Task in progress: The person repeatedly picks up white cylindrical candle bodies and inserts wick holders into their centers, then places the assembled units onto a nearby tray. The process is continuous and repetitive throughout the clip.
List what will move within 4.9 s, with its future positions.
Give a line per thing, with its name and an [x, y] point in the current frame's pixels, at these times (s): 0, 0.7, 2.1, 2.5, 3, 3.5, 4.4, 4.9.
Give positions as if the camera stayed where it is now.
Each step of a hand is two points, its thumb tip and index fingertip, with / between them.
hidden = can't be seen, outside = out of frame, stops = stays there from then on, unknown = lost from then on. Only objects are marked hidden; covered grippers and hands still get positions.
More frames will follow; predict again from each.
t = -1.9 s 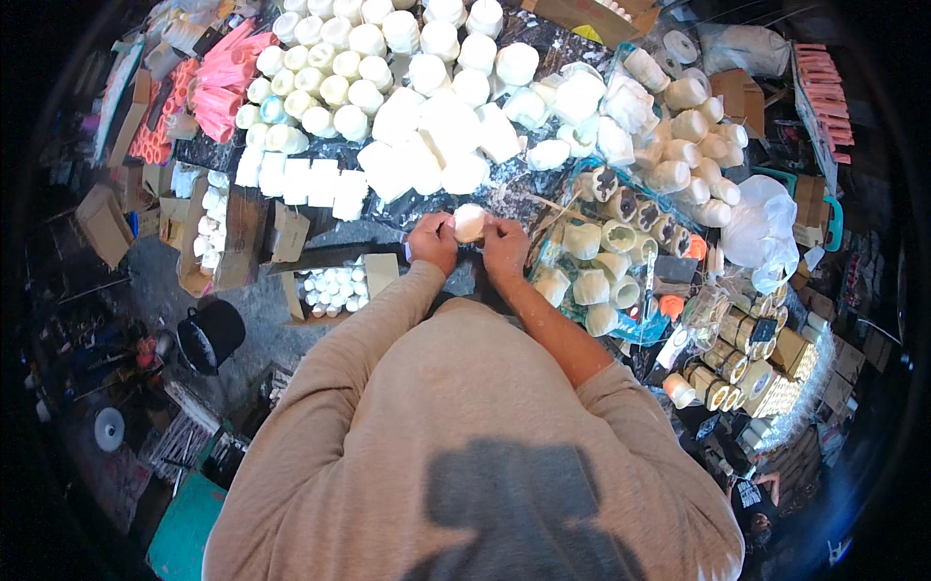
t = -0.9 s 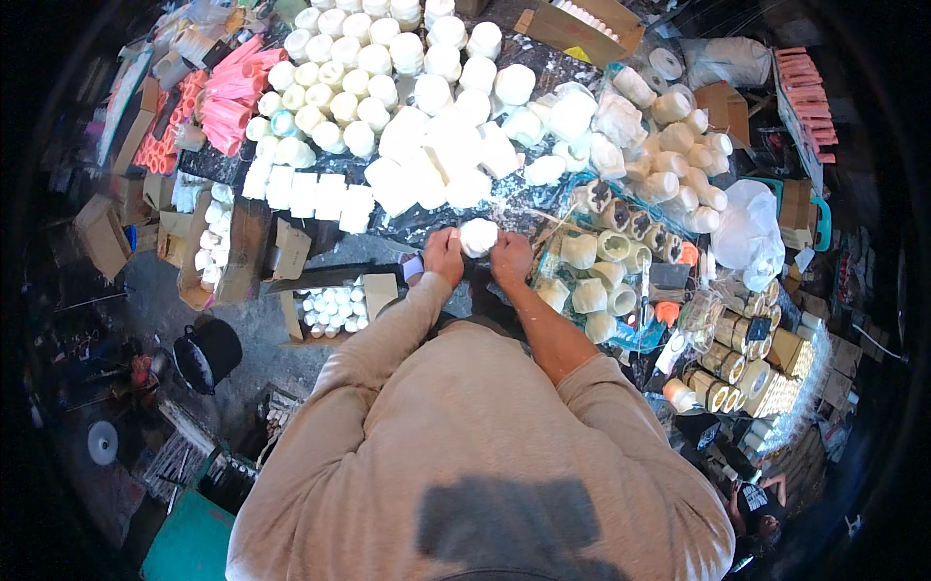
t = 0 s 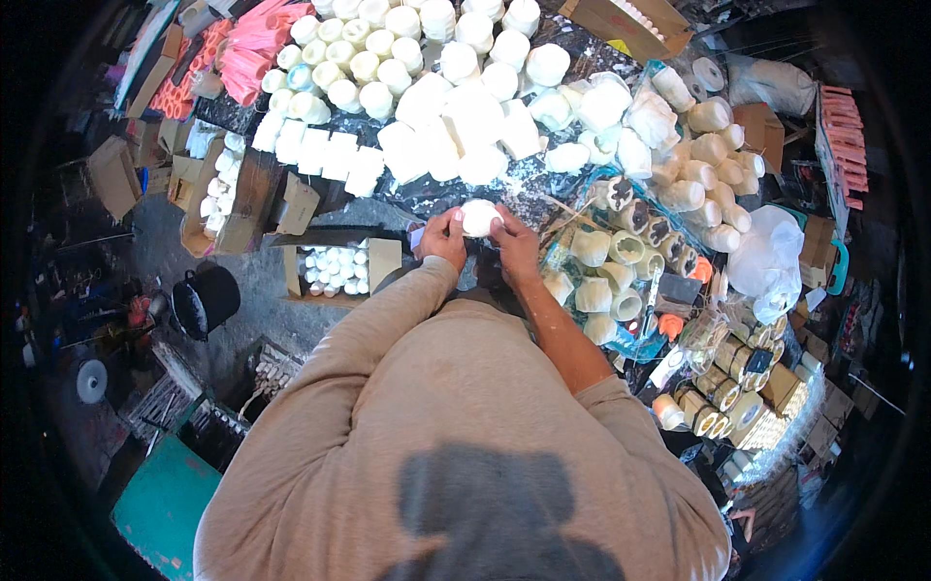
white cylindrical candle mold: [477, 218] [474, 216] [497, 223] [491, 258] [498, 243] [504, 247] stops
left hand: [459, 213]/[459, 212] [449, 204]/[441, 219] [488, 278]/[475, 190] [478, 297]/[471, 234] [486, 284]/[466, 233] [488, 282]/[481, 223] [498, 278]/[500, 237] [495, 289]/[487, 243]
right hand: [493, 218]/[495, 207] [500, 205]/[507, 215] [487, 263]/[526, 207] [480, 303]/[513, 251] [495, 275]/[513, 244] [490, 278]/[513, 239] [502, 287]/[523, 258] [501, 285]/[524, 270]

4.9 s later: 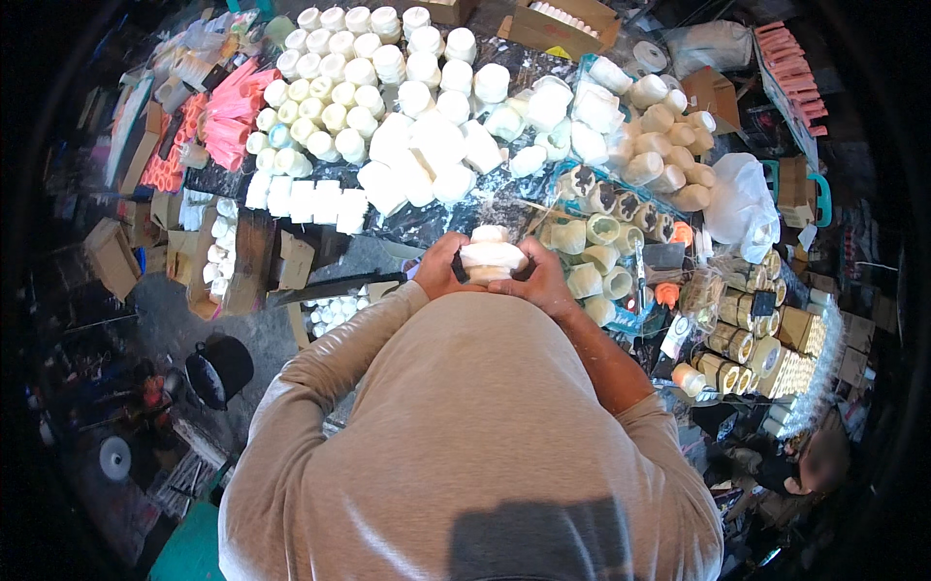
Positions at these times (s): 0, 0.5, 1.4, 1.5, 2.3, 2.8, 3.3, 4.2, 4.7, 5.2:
white cylindrical candle mold: [490, 254] [486, 251] [489, 242] [490, 238] [492, 232] [494, 232] [500, 231] [500, 232] stops
left hand: [488, 290]/[471, 250] [488, 275]/[472, 249] [487, 256]/[471, 255] [491, 252]/[473, 250] [497, 244]/[477, 240] [496, 244]/[472, 245] [499, 242]/[473, 247] [492, 247]/[485, 255] [490, 266]/[469, 243] [491, 246]/[493, 234]
right hand: [491, 282]/[509, 265] [493, 268]/[506, 248] [486, 246]/[503, 247] [489, 240]/[507, 244] [497, 224]/[512, 225] [491, 228]/[501, 234] [495, 227]/[513, 227] [500, 232]/[514, 227] [515, 244]/[514, 231] [503, 239]/[508, 229]

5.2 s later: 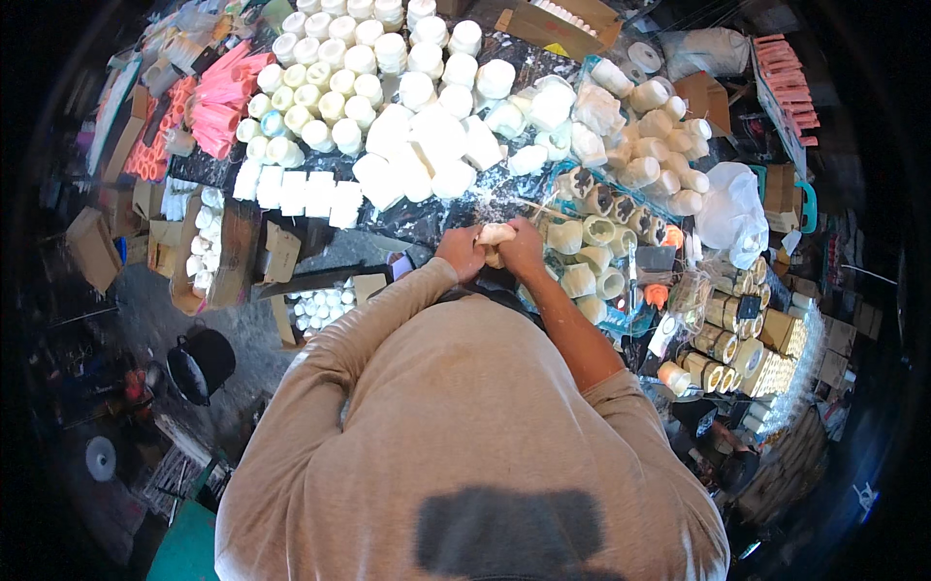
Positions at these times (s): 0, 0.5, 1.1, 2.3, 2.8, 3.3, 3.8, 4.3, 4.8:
white cylindrical candle mold: [495, 237] [504, 230] [504, 251] [502, 206] [487, 220] [458, 221] [388, 173] [392, 128] [392, 128]
white cylindrical candle body: hidden hidden hidden hidden hidden hidden hidden [382, 177] [379, 251]
left hand: [488, 245]/[490, 232] [501, 264]/[512, 239] [504, 256]/[507, 227] [483, 205]/[489, 189] [469, 195]/[481, 195] [448, 258]/[417, 201] [396, 181]/[384, 167] [387, 170]/[368, 151] [386, 260]/[377, 239]
right hand: [499, 237]/[504, 226] [512, 231]/[519, 215] [515, 257]/[516, 243] [519, 223]/[526, 200] [505, 188]/[480, 188] [456, 228]/[474, 219] [483, 226]/[491, 215] [496, 238]/[513, 214] [386, 233]/[388, 232]

